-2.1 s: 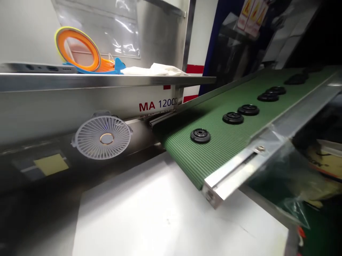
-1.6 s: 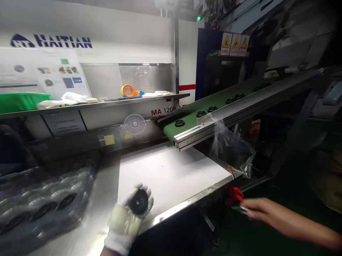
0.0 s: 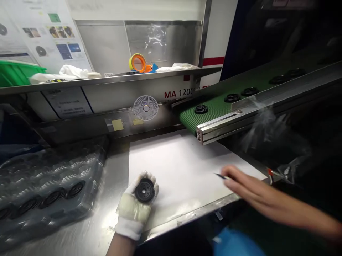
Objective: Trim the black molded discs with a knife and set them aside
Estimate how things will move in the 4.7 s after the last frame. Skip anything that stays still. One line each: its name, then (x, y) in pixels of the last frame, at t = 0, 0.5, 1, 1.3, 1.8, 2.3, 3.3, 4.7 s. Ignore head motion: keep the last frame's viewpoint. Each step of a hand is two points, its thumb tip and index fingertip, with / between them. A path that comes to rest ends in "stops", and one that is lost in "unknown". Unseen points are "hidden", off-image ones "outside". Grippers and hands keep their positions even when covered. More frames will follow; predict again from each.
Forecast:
black molded disc: (144, 191) (139, 192) (145, 191) (144, 191) (123, 190) (127, 191) (141, 188) (143, 189)
white and black utility knife: (223, 177) (155, 185) (157, 191) (155, 196) (135, 188) (137, 198) (152, 191) (150, 198)
left hand: (142, 178)/(143, 173) (136, 177)/(135, 173) (142, 177)/(141, 173) (139, 179)/(138, 175) (121, 175)/(122, 171) (124, 179)/(123, 173) (137, 173)/(136, 170) (137, 177)/(137, 172)
right hand: (214, 185)/(210, 188) (158, 184)/(159, 192) (159, 192)/(161, 197) (156, 198)/(157, 205) (136, 189)/(139, 196) (137, 199)/(139, 207) (153, 192)/(155, 198) (152, 199)/(153, 205)

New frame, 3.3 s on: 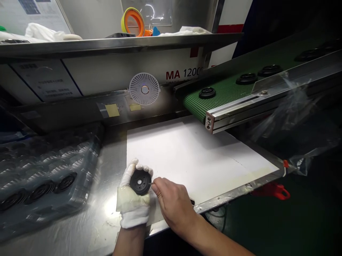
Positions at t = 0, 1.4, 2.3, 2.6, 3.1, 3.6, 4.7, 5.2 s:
black molded disc: (141, 182) (142, 183) (140, 189) stops
white and black utility knife: (153, 184) (151, 193) (153, 191) (154, 186) (153, 189) stops
left hand: (135, 165)/(134, 162) (135, 170)/(134, 164) stops
right hand: (154, 186)/(156, 192) (153, 193)/(154, 200) (155, 197)/(155, 205) (156, 189)/(157, 196) (154, 192)/(155, 197) stops

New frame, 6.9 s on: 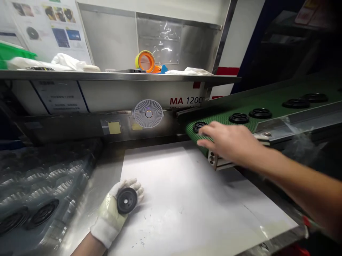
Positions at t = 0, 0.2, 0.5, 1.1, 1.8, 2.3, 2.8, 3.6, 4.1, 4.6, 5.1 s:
black molded disc: (127, 201) (131, 201) (132, 204) (130, 239) outside (116, 202) (106, 194) stops
black molded disc: (200, 127) (199, 124) (197, 127) (178, 206) (180, 210) (180, 210) (183, 210) outside outside (131, 248) (128, 245)
white and black utility knife: hidden (200, 120) (196, 124) (218, 215) (199, 231) (213, 215) (211, 196) outside (150, 252) outside outside
left hand: (130, 180)/(135, 179) (130, 178)/(138, 177) (129, 185)/(137, 179) (127, 210)/(139, 211) outside/(136, 247) (124, 207)/(125, 192) (179, 213)/(178, 194) (124, 233)/(125, 229) (127, 230)/(127, 224) (127, 229)/(134, 209) (125, 221)/(126, 211)
right hand: (201, 145)/(204, 136) (199, 109)/(206, 118) (188, 124)/(203, 124) (179, 212)/(178, 194) (201, 240)/(191, 217) (219, 225)/(207, 213) (218, 203)/(207, 193) outside outside outside outside

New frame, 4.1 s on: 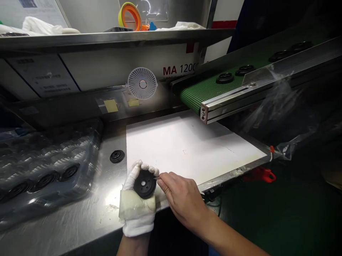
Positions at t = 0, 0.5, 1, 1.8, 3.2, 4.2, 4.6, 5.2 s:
white and black utility knife: (159, 178) (155, 185) (151, 186) (157, 181) (152, 187) (158, 185) stops
left hand: (139, 167)/(139, 164) (140, 166)/(142, 156) (137, 163)/(136, 158) (137, 166)/(139, 159) (138, 164)/(138, 159) (141, 164)/(142, 160) (140, 169)/(144, 159) (139, 168)/(141, 159)
right hand: (160, 182)/(163, 186) (158, 186)/(159, 191) (154, 189)/(157, 195) (158, 184)/(159, 189) (155, 190)/(156, 194) (160, 187)/(160, 192) stops

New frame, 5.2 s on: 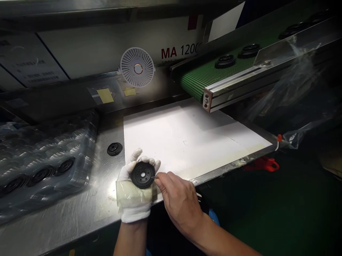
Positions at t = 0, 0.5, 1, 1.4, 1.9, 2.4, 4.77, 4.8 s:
black molded disc: (143, 175) (141, 172) (140, 173) (140, 173) (140, 172) (144, 172) (147, 192) (147, 192)
white and black utility knife: (156, 177) (153, 181) (152, 180) (151, 181) (190, 147) (156, 185) (186, 183) (186, 183)
left hand: (136, 162)/(138, 152) (132, 160)/(132, 153) (132, 161)/(132, 154) (132, 162)/(131, 156) (134, 159)/(133, 152) (136, 157)/(136, 151) (147, 186)/(144, 175) (150, 186)/(144, 175)
right hand: (158, 182)/(158, 186) (157, 182)/(157, 187) (155, 180)/(156, 187) (153, 182)/(155, 189) (184, 155)/(186, 152) (160, 183)/(162, 187) stops

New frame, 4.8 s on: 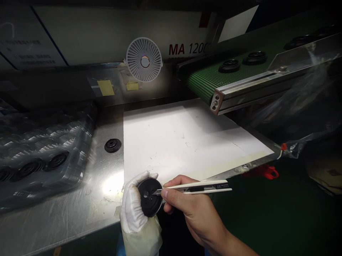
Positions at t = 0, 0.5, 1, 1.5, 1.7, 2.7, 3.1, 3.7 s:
black molded disc: (150, 196) (150, 195) (148, 188) (147, 181) (153, 188) (157, 199) (156, 200) (157, 194)
white and black utility knife: (193, 188) (195, 190) (193, 188) (205, 179) (206, 182) (204, 184) (203, 190) (207, 184)
right hand: (164, 188)/(165, 191) (165, 188)/(165, 190) (163, 186)/(165, 189) (180, 177)/(179, 178) (181, 178)/(180, 179) (176, 189)/(177, 189) (179, 203)/(178, 197) (178, 185)/(180, 183)

